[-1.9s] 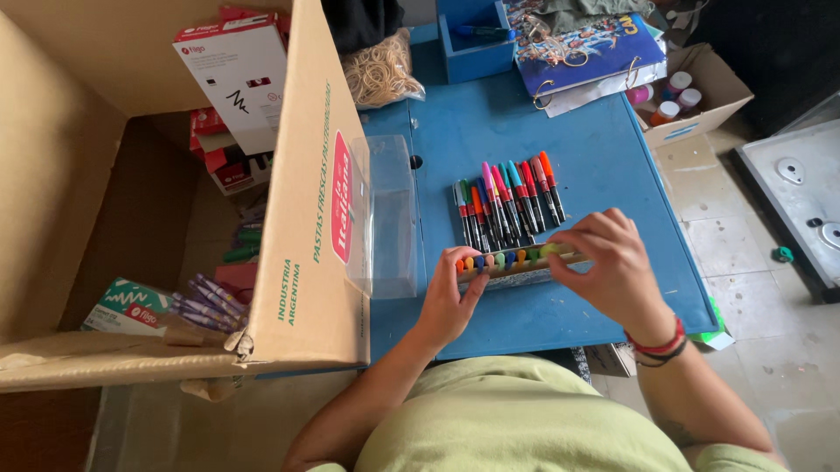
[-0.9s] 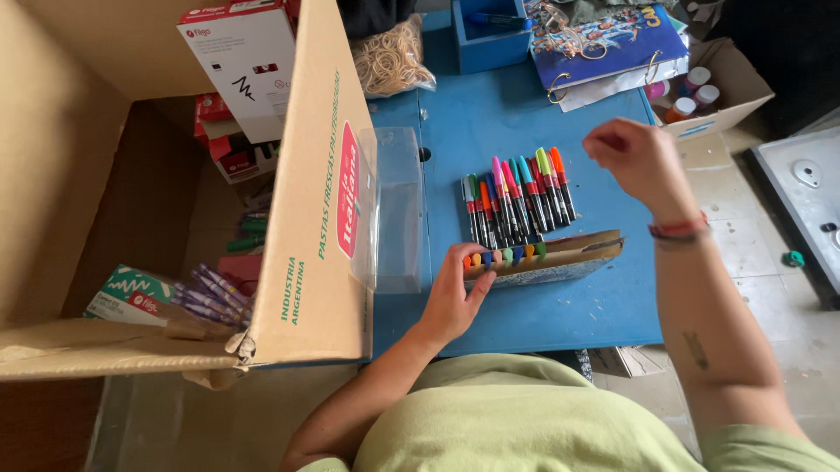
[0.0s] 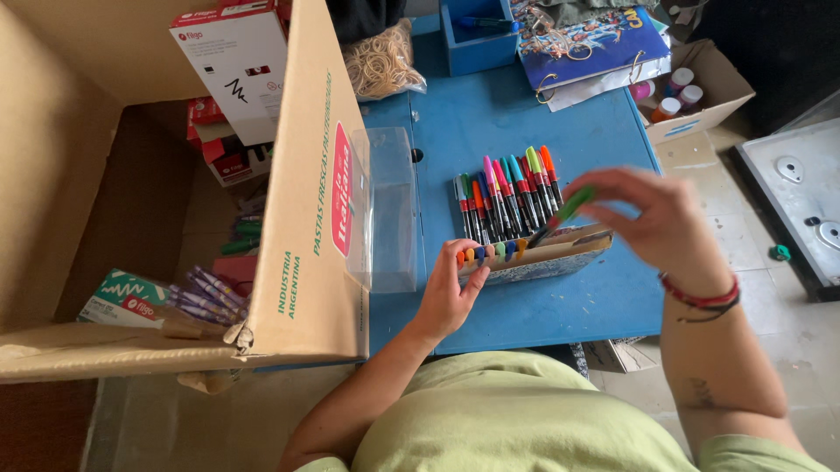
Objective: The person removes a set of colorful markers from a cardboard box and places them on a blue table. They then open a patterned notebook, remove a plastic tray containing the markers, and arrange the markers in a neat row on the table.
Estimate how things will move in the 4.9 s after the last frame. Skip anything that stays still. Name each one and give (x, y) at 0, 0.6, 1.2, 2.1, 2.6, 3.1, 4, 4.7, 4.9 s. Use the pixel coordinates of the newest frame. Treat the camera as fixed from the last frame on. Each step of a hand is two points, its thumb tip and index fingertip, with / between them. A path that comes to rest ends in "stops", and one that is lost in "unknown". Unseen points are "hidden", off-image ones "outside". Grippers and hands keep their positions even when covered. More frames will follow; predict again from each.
patterned cardboard marker holder: (538, 254) (536, 251) (529, 260) (537, 252) (536, 252) (516, 262) (534, 264) (540, 252) (541, 254)
green-capped marker: (560, 216) (540, 181) (529, 175) (529, 175) hidden hidden hidden hidden hidden
ochre-capped marker: (521, 245) (518, 243) (522, 243) (544, 158) (524, 175) stops
blue-capped marker: (511, 248) (505, 240) (510, 245) (507, 243) (503, 243) (512, 246) (519, 239) (514, 174) (512, 178)
right hand: (581, 216)/(574, 189) (523, 144)/(529, 137) (540, 253)/(533, 228) (543, 115)/(539, 106) (532, 145)/(529, 133) (511, 268)/(504, 239) (530, 258)/(517, 242) (512, 140)/(511, 135) (512, 148)/(515, 140)

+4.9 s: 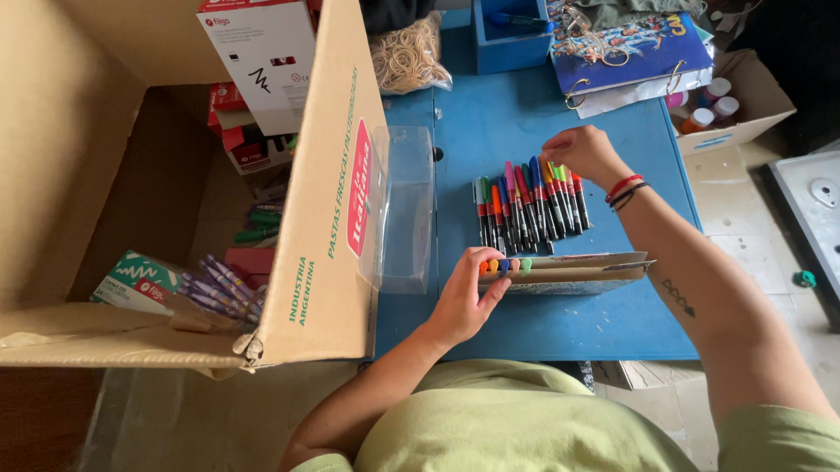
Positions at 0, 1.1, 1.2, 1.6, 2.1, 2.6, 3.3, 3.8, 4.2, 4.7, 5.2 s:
patterned cardboard marker holder: (564, 274) (545, 280) (559, 276) (565, 271) (565, 268) (566, 271) (548, 277) (562, 270) (559, 265) (562, 268) (599, 266)
mint-capped marker: (526, 264) (550, 266) (560, 252) (560, 155) (537, 184) (520, 187) (520, 187) (520, 187) (520, 187) hidden hidden
peach-capped marker: (514, 264) (518, 261) (518, 260) (516, 258) (516, 255) (518, 258) (534, 260) (539, 145) (525, 177) (517, 182) (517, 182)
left hand: (508, 282)/(500, 256) (512, 281)/(503, 248) (512, 281)/(503, 248) (508, 278)/(501, 247) (509, 276)/(500, 244) (513, 280)/(502, 239) (511, 285)/(489, 228) (508, 280)/(489, 227) (505, 275)/(488, 223) (508, 280)/(483, 223) (509, 279)/(476, 223)
right hand: (540, 156)/(543, 148) (542, 266)/(543, 248) (568, 243)/(564, 217) (577, 116)/(573, 107) (539, 149)/(534, 144) (573, 227)/(569, 212) (533, 264)/(538, 255) (551, 105)/(553, 102) (524, 142)/(522, 135) (550, 155)/(548, 146) (500, 269)/(507, 250)

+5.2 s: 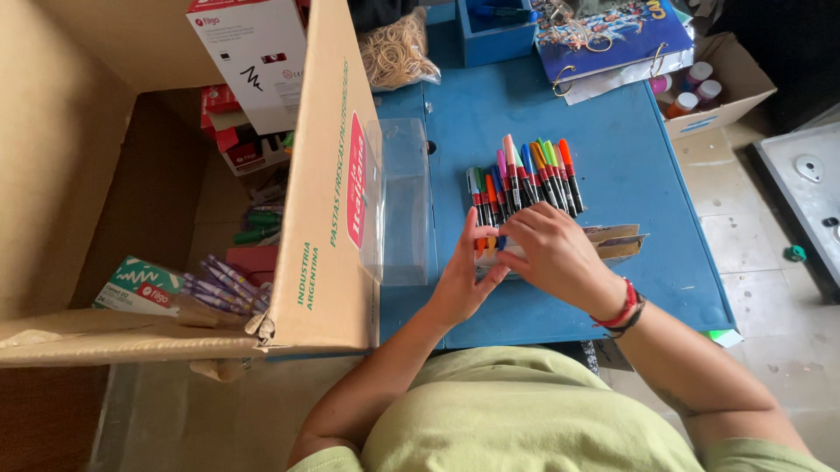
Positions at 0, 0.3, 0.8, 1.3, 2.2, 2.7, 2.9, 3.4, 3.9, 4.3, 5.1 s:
patterned cardboard marker holder: (593, 245) (540, 253) (557, 251) (557, 252) (548, 255) (555, 251) (556, 249) (549, 264) (542, 270) (553, 257) (555, 255)
dark blue-capped marker: (501, 243) (511, 238) (530, 156) (524, 188) (518, 171) stops
light orange-capped marker: (491, 243) (491, 242) (489, 241) (489, 242) (517, 216) (519, 173) (524, 178) (621, 218) stops
bright orange-capped marker: (480, 245) (480, 245) (478, 243) (480, 246) (481, 245) (476, 246) (476, 244) (480, 244) (484, 249) (484, 236) (540, 168)
left hand: (507, 264)/(470, 210) (509, 265)/(471, 209) (509, 264)/(492, 237) (508, 262)/(492, 240) (511, 263)/(494, 239) (508, 261)/(490, 236) (507, 258)/(491, 237) (512, 263)/(495, 235) (518, 263)/(496, 238) (513, 265)/(493, 237) (505, 277)/(498, 246)
right hand: (497, 254)/(503, 235) (509, 250)/(511, 232) (526, 123)/(529, 109) (527, 152)/(526, 146) (528, 219)/(529, 197) (515, 138)/(519, 139) (513, 139)/(519, 135) (480, 251)/(472, 240) (486, 255)/(477, 249) (497, 235)/(508, 239) (537, 144)/(533, 132)

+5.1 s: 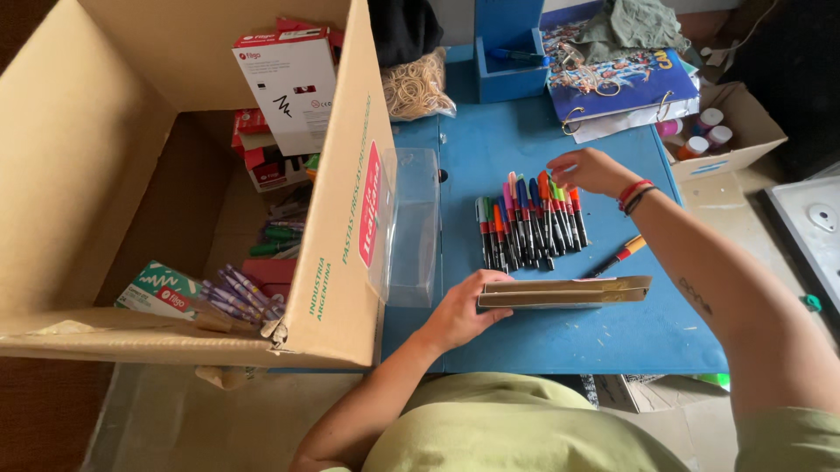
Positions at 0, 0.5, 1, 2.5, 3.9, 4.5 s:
patterned cardboard marker holder: (564, 292) (526, 228) (415, 171) (399, 197) stops
light orange-capped marker: (617, 257) (617, 257) (617, 257) (628, 247) (581, 204) (581, 204)
left hand: (514, 312)/(508, 280) (488, 300)/(471, 284) (425, 235)/(399, 238) (460, 306)/(464, 306) (507, 234)/(488, 210) (511, 237)/(493, 208)
right hand: (551, 182)/(547, 170) (702, 222)/(670, 224) (673, 245)/(647, 253) (621, 249)/(638, 228) (512, 220)/(552, 193) (524, 219)/(537, 198)

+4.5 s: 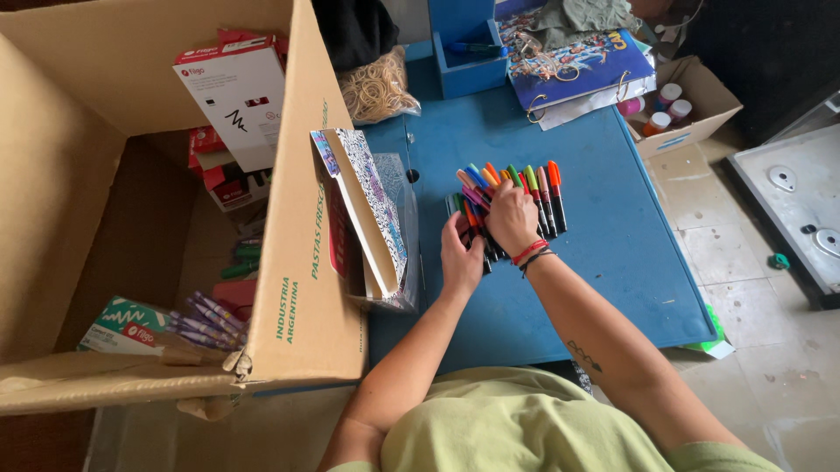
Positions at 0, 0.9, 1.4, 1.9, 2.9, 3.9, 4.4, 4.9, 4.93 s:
mint-capped marker: hidden hidden hidden hidden (483, 215) (473, 207) (482, 210) (499, 206) (500, 206)
peach-capped marker: hidden hidden hidden hidden (513, 220) (513, 213) (523, 213) (532, 213) (534, 213)
bunch of colorful markers: (488, 197) (512, 247) (513, 247) (508, 246) (490, 231) (487, 225) (490, 226) (504, 224) (505, 224)
left hand: (481, 238)/(460, 210) (544, 266)/(507, 200) (542, 272)/(512, 209) (537, 263)/(513, 215) (500, 218)/(492, 223) (498, 219)/(487, 219) (506, 220)/(493, 221) (509, 214)/(502, 211) (509, 214)/(503, 210)
right hand: (493, 217)/(504, 196) (486, 283)/(496, 262) (487, 278)/(499, 260) (486, 275)/(496, 262) (481, 255)/(482, 260) (502, 232)/(497, 243) (495, 240)/(500, 250) (486, 238)/(501, 242) (487, 237)/(502, 241)

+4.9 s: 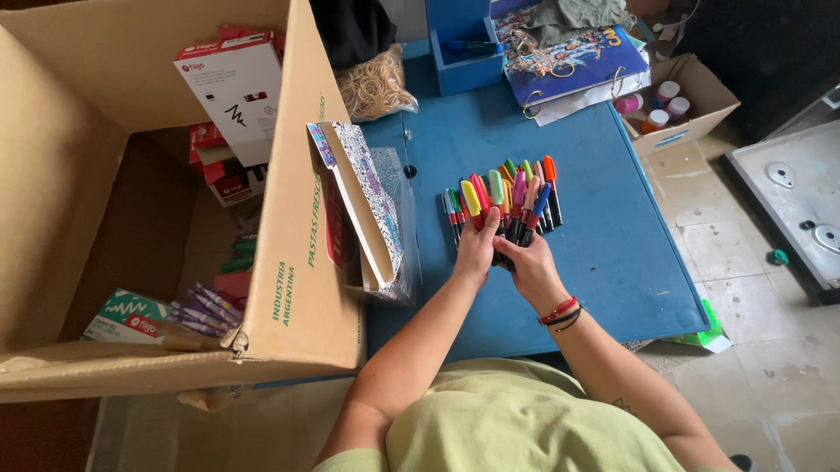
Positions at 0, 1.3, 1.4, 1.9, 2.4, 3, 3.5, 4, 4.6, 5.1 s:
mint-capped marker: (496, 197) (496, 198) (494, 198) (484, 208) (475, 203) (483, 215) stops
peach-capped marker: (529, 202) (525, 194) (524, 194) (501, 204) (501, 204) (501, 205) (502, 205) (505, 205) (566, 185) (534, 197)
dark blue-capped marker: (537, 212) (531, 205) (531, 205) (511, 213) (501, 208) (524, 209) (575, 198) (528, 209) (574, 191) (541, 207)
bright orange-capped marker: hidden (484, 198) (484, 198) hidden hidden hidden hidden hidden (495, 210) (506, 211)
bunch of colorful markers: (501, 215) (497, 215) (497, 215) (490, 221) (482, 217) (483, 223) (483, 221) (478, 220) stops
left hand: (506, 204)/(500, 202) (493, 200)/(484, 201) (494, 198)/(483, 200) (519, 227)/(495, 199) (509, 218)/(469, 187) (520, 229)/(501, 219) (514, 225)/(500, 221) (517, 228)/(496, 219) (500, 224)/(489, 222) (505, 226)/(493, 222)
right hand: (483, 228)/(499, 232) (503, 216)/(503, 227) (504, 217)/(502, 227) (487, 237)/(487, 239) (518, 213)/(490, 227) (517, 206)/(511, 209) (568, 185)/(556, 195) (495, 214)/(503, 217) (558, 189)/(550, 189) (502, 206)/(507, 216)

